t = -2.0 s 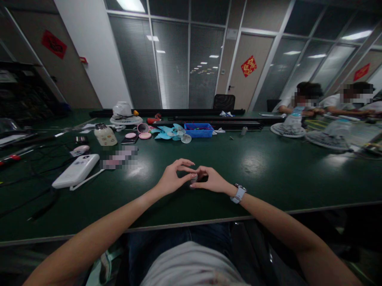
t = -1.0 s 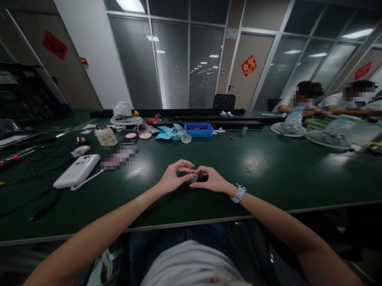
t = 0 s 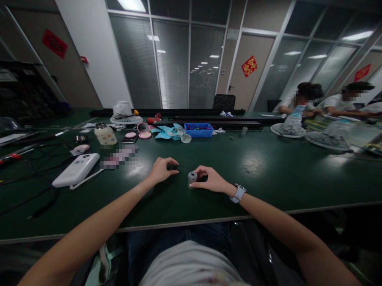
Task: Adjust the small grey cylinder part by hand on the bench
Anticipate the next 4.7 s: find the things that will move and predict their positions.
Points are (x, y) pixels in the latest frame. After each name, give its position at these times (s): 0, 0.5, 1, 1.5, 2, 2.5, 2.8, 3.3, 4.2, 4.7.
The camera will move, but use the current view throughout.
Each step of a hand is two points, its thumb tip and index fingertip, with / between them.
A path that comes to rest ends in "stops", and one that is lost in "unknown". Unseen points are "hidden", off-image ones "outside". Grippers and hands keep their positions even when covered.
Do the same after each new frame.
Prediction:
left hand: (180, 172)/(178, 166) (180, 167)/(180, 166) (193, 174)/(194, 172) (193, 177)/(196, 173) (193, 177)/(193, 173) (193, 178)/(196, 173) (193, 177)/(194, 173) (195, 176)/(193, 174) (195, 176)/(194, 174) (182, 167)/(182, 165)

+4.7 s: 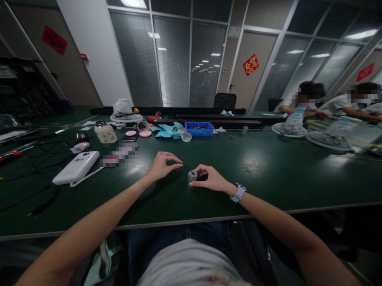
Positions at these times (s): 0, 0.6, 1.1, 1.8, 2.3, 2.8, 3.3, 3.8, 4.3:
left hand: (183, 166)/(182, 163) (180, 171)/(183, 164) (194, 171)/(192, 163) (197, 175)/(196, 165) (197, 176)/(193, 163) stops

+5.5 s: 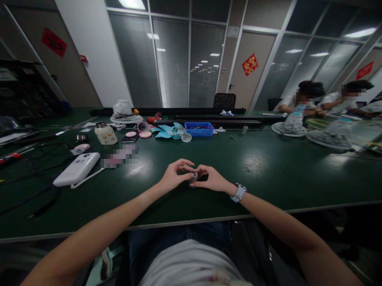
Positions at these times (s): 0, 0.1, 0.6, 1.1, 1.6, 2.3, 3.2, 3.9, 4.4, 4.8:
left hand: (194, 175)/(193, 165) (194, 175)/(193, 165) (194, 175)/(192, 166) (195, 174)/(190, 166) (177, 162)/(174, 158) (182, 165)/(180, 159) (193, 172)/(194, 168) (195, 176)/(197, 170) (195, 178)/(193, 165) (195, 178)/(192, 164)

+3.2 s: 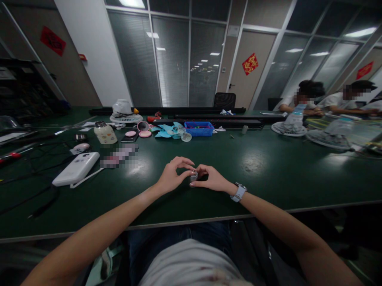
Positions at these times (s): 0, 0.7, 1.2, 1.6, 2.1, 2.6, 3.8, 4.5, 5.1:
left hand: (193, 172)/(194, 167) (195, 176)/(197, 170) (195, 178)/(193, 164) (195, 178)/(192, 164) (196, 177)/(196, 163) (196, 177)/(194, 164) (196, 178)/(194, 165) (197, 182)/(198, 170) (197, 182)/(198, 169)

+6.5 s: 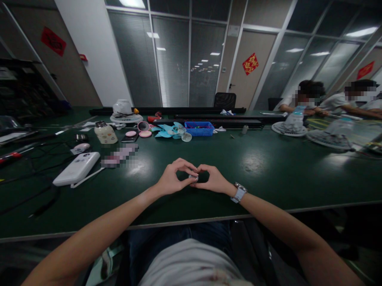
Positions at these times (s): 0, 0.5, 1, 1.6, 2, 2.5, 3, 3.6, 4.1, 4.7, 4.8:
left hand: (197, 179)/(197, 172) (187, 165)/(183, 160) (179, 168)/(175, 161) (189, 164)/(184, 159) (196, 170)/(191, 164) (197, 174)/(193, 164) (197, 175)/(194, 164) (197, 175)/(193, 166) (197, 174)/(193, 164) (195, 170)/(197, 166) (195, 170)/(195, 168)

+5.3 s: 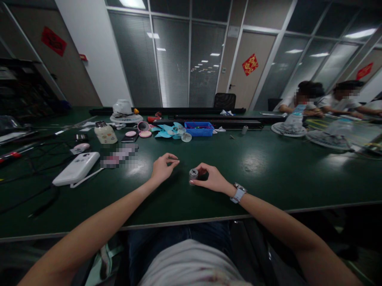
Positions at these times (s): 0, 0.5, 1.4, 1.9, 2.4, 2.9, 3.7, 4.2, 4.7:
left hand: (179, 162)/(177, 159) (176, 163)/(173, 159) (194, 170)/(191, 164) (194, 172)/(196, 169) (195, 181)/(192, 162) (196, 185)/(195, 167) stops
right hand: (192, 184)/(194, 174) (192, 184)/(194, 174) (192, 184)/(194, 175) (192, 183)/(193, 171) (198, 171)/(198, 160) (196, 174)/(192, 167) (197, 172)/(197, 165) (195, 175)/(193, 164) (194, 173)/(197, 162)

